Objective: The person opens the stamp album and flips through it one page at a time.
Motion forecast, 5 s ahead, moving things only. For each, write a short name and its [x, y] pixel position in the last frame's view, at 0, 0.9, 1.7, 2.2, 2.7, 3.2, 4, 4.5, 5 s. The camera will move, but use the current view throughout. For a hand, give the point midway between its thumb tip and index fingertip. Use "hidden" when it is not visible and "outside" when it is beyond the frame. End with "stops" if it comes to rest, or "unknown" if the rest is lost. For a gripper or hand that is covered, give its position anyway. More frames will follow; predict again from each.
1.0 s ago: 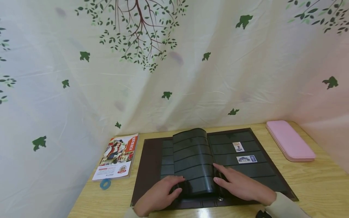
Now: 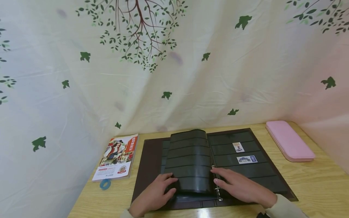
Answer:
right hand: [213, 173] [208, 159] [208, 155] [207, 160] [222, 161] [261, 173] [265, 170] [267, 166] [269, 164]

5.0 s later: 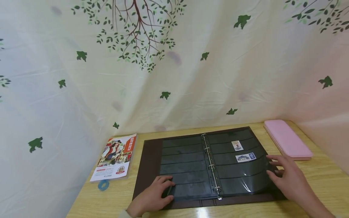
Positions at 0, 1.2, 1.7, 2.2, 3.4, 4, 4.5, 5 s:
black album page with two pale stamps: [242, 160] [233, 155] [223, 153] [217, 153] [215, 153] [214, 152] [214, 150] [208, 146]
left hand: [176, 191] [176, 191] [176, 191] [176, 191] [176, 190] [176, 188] [175, 172] [171, 165]
right hand: [268, 165] [253, 160] [236, 151] [225, 146] [219, 151] [219, 150] [219, 149] [212, 154]

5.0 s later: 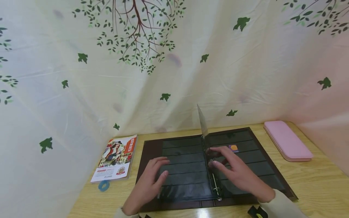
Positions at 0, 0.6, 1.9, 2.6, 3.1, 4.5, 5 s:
black album page with two pale stamps: [206, 148] [193, 150] [192, 163] [192, 163] [192, 162] [189, 163] [188, 163]
left hand: [170, 167] [166, 164] [182, 181] [183, 181] [182, 181] [178, 181] [178, 183]
right hand: [211, 156] [205, 167] [206, 165] [210, 162] [210, 158] [210, 155] [206, 147]

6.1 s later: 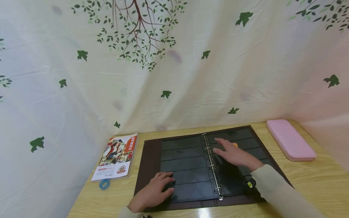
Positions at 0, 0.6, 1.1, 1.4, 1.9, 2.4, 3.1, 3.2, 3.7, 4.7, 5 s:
black album page with orange and grey stamps: [245, 149] [245, 149] [245, 149] [245, 149] [244, 162] [244, 164] hidden hidden [230, 158] [219, 158] [214, 156]
right hand: [215, 144] [256, 154] [262, 163] [262, 162] [262, 158] [262, 154] [251, 153] [248, 149] [238, 143] [222, 149] [219, 153]

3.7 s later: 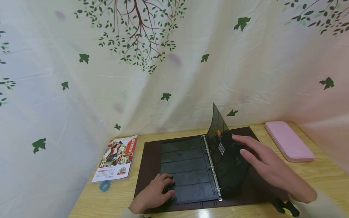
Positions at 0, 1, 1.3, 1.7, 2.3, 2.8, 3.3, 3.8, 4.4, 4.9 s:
black album page with orange and grey stamps: [226, 153] [217, 155] [213, 154] [207, 149] [192, 154] [190, 162] [193, 166] [193, 165] [193, 164] [190, 164]
left hand: [176, 187] [176, 187] [176, 187] [175, 186] [169, 170] [172, 169] [183, 186] [183, 187] [182, 186] [176, 183]
right hand: [236, 144] [221, 150] [218, 153] [215, 159] [207, 170] [203, 179] [203, 182] [211, 165] [211, 167] [207, 166]

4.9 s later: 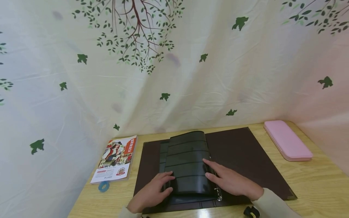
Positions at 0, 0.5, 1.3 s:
right hand: [206, 166] [206, 149] [203, 149]

